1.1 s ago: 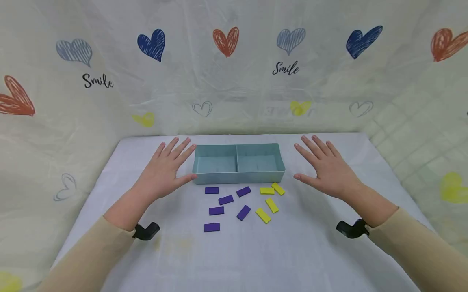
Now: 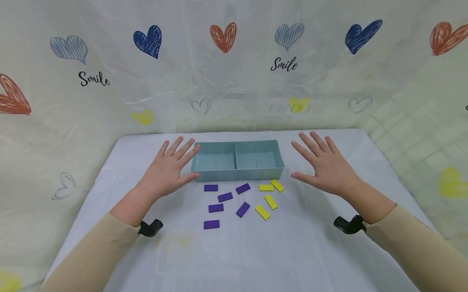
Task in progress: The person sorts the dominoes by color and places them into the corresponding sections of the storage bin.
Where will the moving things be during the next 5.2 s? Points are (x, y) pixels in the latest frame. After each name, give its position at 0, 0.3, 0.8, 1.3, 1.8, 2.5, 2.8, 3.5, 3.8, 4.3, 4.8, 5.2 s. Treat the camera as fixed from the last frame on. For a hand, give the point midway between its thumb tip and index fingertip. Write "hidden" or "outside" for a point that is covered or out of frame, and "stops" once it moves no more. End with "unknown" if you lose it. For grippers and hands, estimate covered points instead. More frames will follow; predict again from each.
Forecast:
yellow domino: (277, 185) (277, 185) (277, 185) (277, 185) (277, 185) (277, 185) (277, 185) (277, 184) (278, 184) (286, 181) (292, 168) (280, 159)

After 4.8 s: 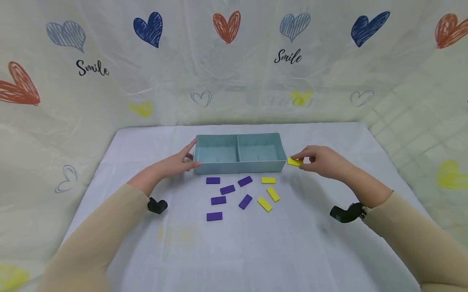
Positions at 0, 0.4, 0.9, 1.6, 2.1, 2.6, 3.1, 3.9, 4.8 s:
yellow domino: (295, 162) (284, 153) (254, 144) (214, 142) (210, 150) stops
right hand: (303, 165) (291, 154) (260, 145) (221, 143) (216, 150) (216, 152) (217, 147) (238, 154) (277, 175)

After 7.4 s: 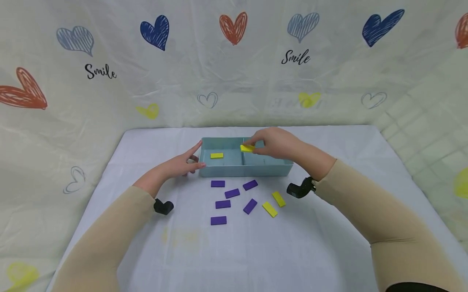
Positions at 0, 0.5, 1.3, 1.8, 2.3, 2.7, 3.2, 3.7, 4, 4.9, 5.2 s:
yellow domino: (247, 148) (231, 149) (228, 154) stops
yellow domino: (279, 199) (279, 199) (279, 199) (279, 199) (279, 199) (279, 199) (279, 199) (279, 199) (278, 197) (277, 196) (278, 187)
right hand: (255, 151) (237, 150) (235, 151) (233, 153) (234, 149) (244, 155) (273, 181) (283, 196) (283, 200) (283, 199) (284, 190)

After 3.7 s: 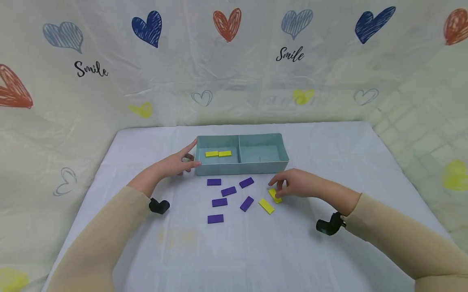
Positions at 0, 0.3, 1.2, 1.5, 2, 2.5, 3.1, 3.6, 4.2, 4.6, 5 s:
yellow domino: (275, 195) (274, 194) (273, 193) (274, 185) (261, 159) (219, 148) (208, 157) stops
right hand: (279, 193) (279, 197) (279, 196) (280, 187) (266, 161) (225, 150) (214, 157) (215, 159) (218, 155) (231, 159) (254, 179)

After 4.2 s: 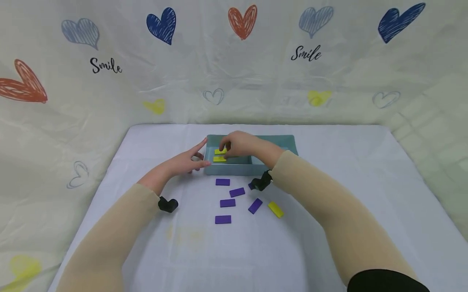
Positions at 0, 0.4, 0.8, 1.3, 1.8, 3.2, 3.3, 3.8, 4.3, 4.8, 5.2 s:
yellow domino: (276, 209) (276, 209) (276, 209) (276, 209) (275, 209) (275, 187) (275, 183) (266, 158) (238, 150) (227, 151) (224, 154)
right hand: (228, 156) (242, 160) (265, 182) (278, 201) (281, 211) (281, 190) (281, 186) (271, 161) (243, 153) (232, 152) (230, 153)

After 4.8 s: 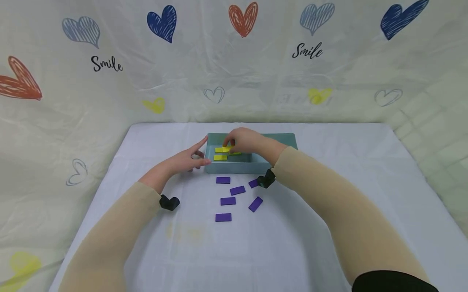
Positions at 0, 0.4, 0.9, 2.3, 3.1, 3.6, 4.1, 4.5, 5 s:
purple domino: (255, 204) (255, 204) (255, 204) (255, 204) (256, 204) (257, 200) (261, 176) (264, 155) (261, 151)
right hand: (232, 150) (230, 152) (229, 151) (260, 187) (260, 208) (262, 206) (267, 182) (270, 159) (267, 154)

